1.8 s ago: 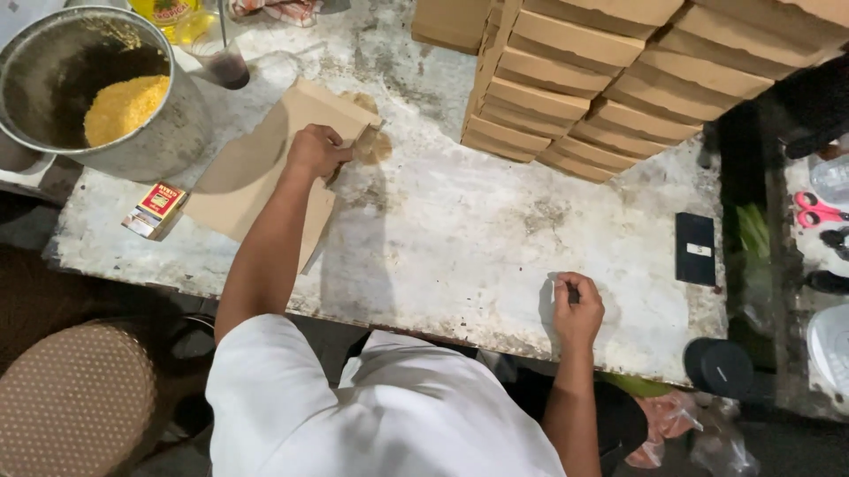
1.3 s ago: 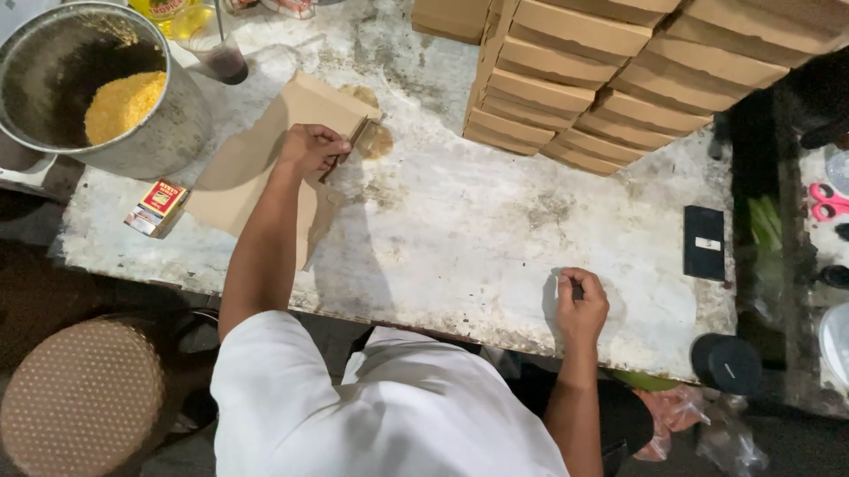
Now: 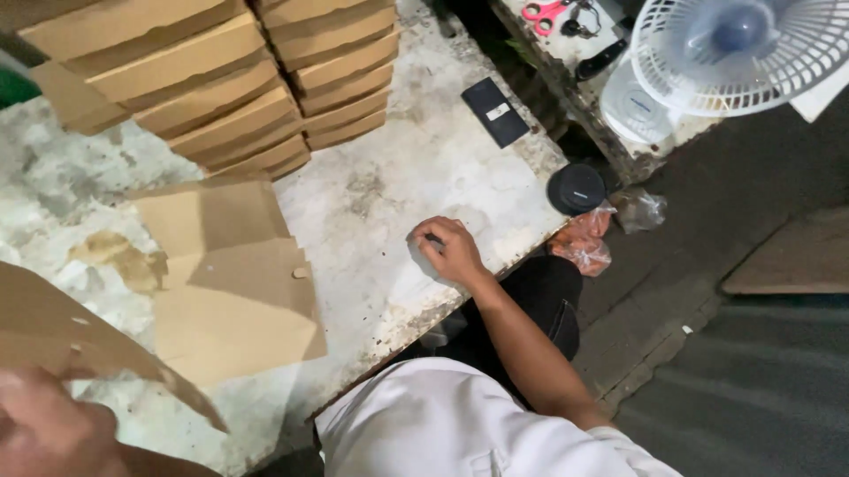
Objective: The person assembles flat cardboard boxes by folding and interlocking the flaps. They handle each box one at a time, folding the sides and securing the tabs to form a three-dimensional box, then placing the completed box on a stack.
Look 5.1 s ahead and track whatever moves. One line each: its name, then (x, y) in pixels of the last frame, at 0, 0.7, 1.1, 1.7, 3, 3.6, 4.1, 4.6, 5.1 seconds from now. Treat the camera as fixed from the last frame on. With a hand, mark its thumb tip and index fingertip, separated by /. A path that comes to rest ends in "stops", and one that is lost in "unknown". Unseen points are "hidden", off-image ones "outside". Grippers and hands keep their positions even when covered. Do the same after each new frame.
brown cardboard box (folded from a flat blank): (80, 338) (440, 278) (457, 242) (448, 172) (465, 159) (465, 163) (462, 165) (470, 172) (484, 166)
pile of flat cardboard blanks: (232, 285) (232, 285) (164, 292) (144, 305) stops
left hand: (7, 394)/(30, 394) (383, 278)/(375, 265) (289, 310)/(265, 285) (473, 275)/(483, 240) (448, 224)/(456, 217) (448, 221)/(456, 214) (453, 220)/(452, 213) (407, 197)/(401, 204) (421, 199)/(417, 210)
right hand: (420, 239)/(414, 239) (498, 288)/(493, 267) (521, 263)/(525, 240) (508, 200)/(519, 184) (470, 226)/(482, 225) (459, 229)/(464, 227) (464, 235)/(475, 229) (508, 210)/(514, 219) (466, 225)/(465, 227)

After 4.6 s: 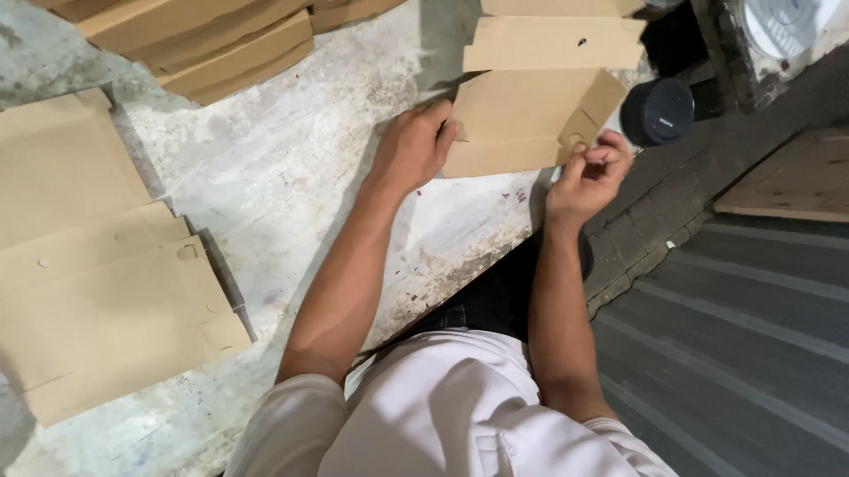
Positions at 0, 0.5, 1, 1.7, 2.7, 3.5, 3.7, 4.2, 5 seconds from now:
brown cardboard box (folded from a flat blank): (544, 90) (568, 84) (564, 85) (569, 86) (531, 88) (534, 104) (534, 108) (536, 107) (541, 111)
left hand: (454, 123)/(445, 131) (474, 127)/(468, 142) (500, 157)/(498, 132) (505, 154)/(499, 140) (446, 122)/(437, 130) (598, 134)/(602, 94) (591, 114)/(604, 87) (553, 164)/(558, 161) (569, 180)/(577, 177)
right hand: (580, 145)/(588, 158) (527, 163)/(522, 165) (516, 166)/(519, 159) (511, 167)/(515, 151) (574, 169)/(603, 154) (543, 175)/(579, 138) (555, 178)/(593, 149) (573, 165)/(562, 180) (570, 166)/(572, 182)

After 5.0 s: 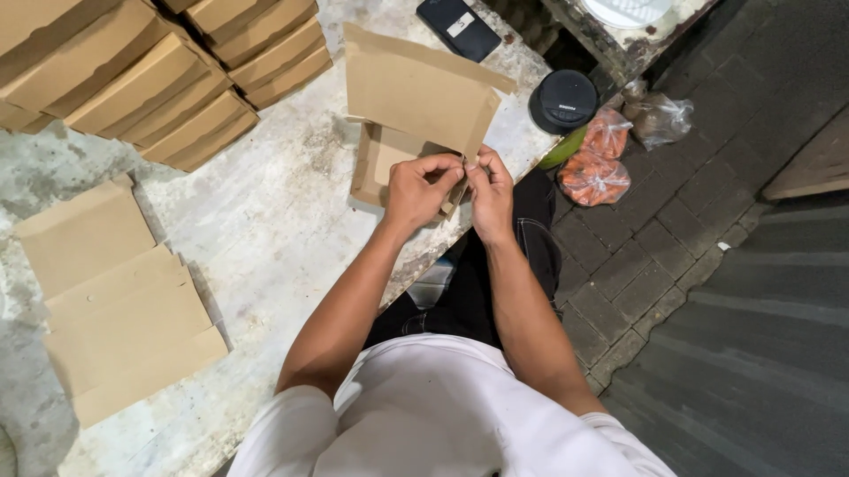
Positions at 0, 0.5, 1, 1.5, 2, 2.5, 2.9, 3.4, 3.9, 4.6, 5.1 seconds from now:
brown cardboard box (folded from a flat blank): (419, 122) (408, 126) (429, 115) (422, 129) (433, 142) (443, 150) (443, 172) (441, 176) (428, 161) (413, 149) (416, 149)
left hand: (460, 173)/(464, 169) (444, 167)/(440, 161) (433, 171)/(435, 164) (370, 150)/(336, 120) (427, 197)/(433, 174) (410, 200)/(408, 196) (424, 197)/(422, 197) (419, 202)/(420, 200) (420, 197)/(416, 196) (411, 193)/(408, 192) (407, 195)/(405, 193)
right hand: (469, 163)/(474, 176) (458, 168)/(459, 151) (466, 171)/(463, 159) (465, 154)/(470, 147) (439, 177)/(448, 155) (441, 179)/(441, 166) (452, 186)/(442, 177) (450, 184)/(434, 177) (445, 184)/(425, 176) (428, 188)/(423, 175) (422, 194)/(424, 182)

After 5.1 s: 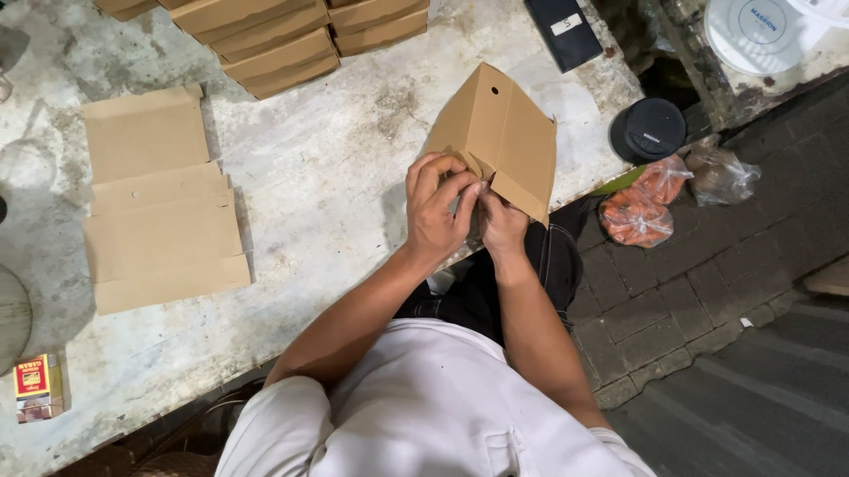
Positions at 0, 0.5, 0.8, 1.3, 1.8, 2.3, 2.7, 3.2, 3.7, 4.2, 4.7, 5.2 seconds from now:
brown cardboard box (folded from a flat blank): (494, 138) (496, 143) (496, 145) (499, 149) (522, 179) (516, 188) (477, 178) (433, 175) (448, 182) (444, 161) (419, 170) (415, 170)
left hand: (477, 181)/(475, 178) (475, 181)/(471, 178) (475, 181)/(470, 177) (479, 180)/(473, 181) (477, 189)/(474, 184) (478, 203)/(464, 197) (433, 165)/(434, 145) (395, 163)/(393, 148) (410, 159)/(419, 159) (480, 187)/(466, 176) (473, 200)/(464, 201) (463, 205)/(461, 210)
right hand: (480, 184)/(486, 173) (477, 188)/(484, 177) (474, 188)/(480, 173) (484, 184)/(484, 178) (499, 189)/(499, 180) (513, 186)/(513, 172) (530, 187)/(531, 170) (515, 166)/(499, 153) (487, 179)/(497, 176) (508, 185)/(525, 173) (476, 201)/(477, 196) (475, 199)/(474, 195)

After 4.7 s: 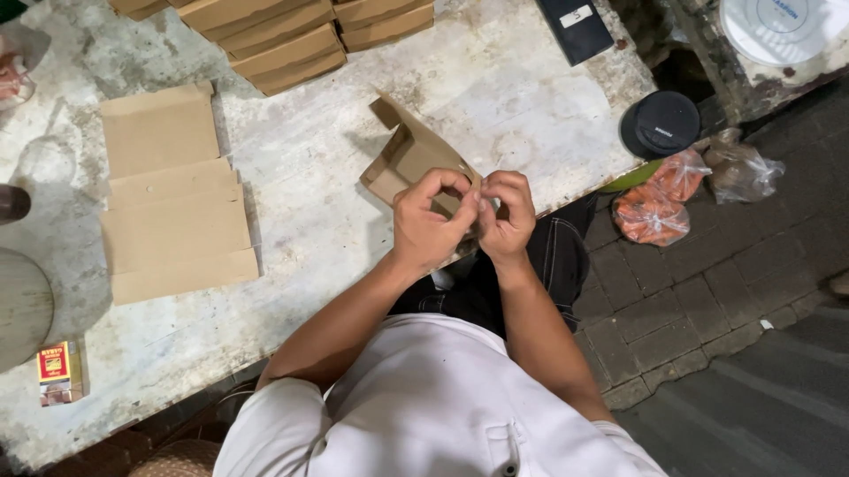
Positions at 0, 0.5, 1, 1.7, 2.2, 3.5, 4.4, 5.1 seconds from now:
brown cardboard box (folded from a flat blank): (422, 162) (418, 162) (422, 157) (433, 151) (430, 151) (453, 188) (457, 147) (467, 151)
left hand: (476, 192)/(467, 192) (466, 198)/(464, 202) (449, 188)/(449, 193) (467, 194)/(464, 203) (470, 197)/(488, 191) (414, 187)/(426, 173) (433, 198)/(430, 194) (438, 198)/(437, 198)
right hand: (480, 194)/(481, 188) (478, 191)/(478, 187) (488, 190)/(486, 191) (478, 202)/(482, 199) (484, 199)/(500, 181) (456, 189)/(464, 172) (456, 191)/(465, 188) (472, 195)/(478, 187)

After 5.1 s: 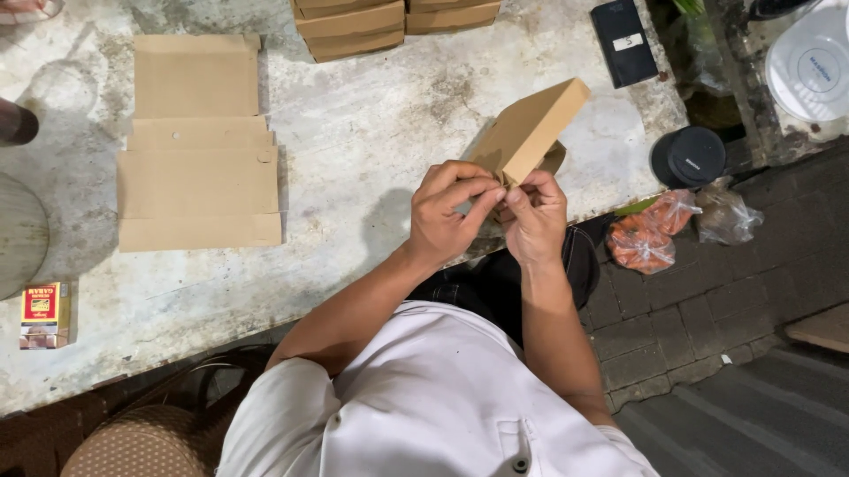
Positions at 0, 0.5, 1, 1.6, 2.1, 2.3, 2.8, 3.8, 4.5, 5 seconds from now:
brown cardboard box (folded from a flat blank): (525, 146) (524, 148) (505, 150) (479, 142) (495, 147) (505, 155) (511, 155) (514, 134) (504, 133) (372, 161)
left hand: (501, 185)/(500, 185) (497, 187)/(507, 182) (492, 178)/(487, 179) (428, 136)/(432, 117) (459, 161)/(467, 144) (473, 175)/(479, 157) (477, 178)/(484, 159) (497, 184)/(505, 169) (499, 187)/(487, 162) (336, 190)/(338, 120)
right hand: (512, 191)/(518, 185) (505, 190)/(519, 180) (488, 198)/(482, 180) (514, 180)/(543, 158) (502, 181)/(527, 159) (490, 213)/(514, 165) (503, 202)/(516, 168) (505, 187)/(507, 168) (484, 218)/(522, 148) (513, 192)/(532, 166)

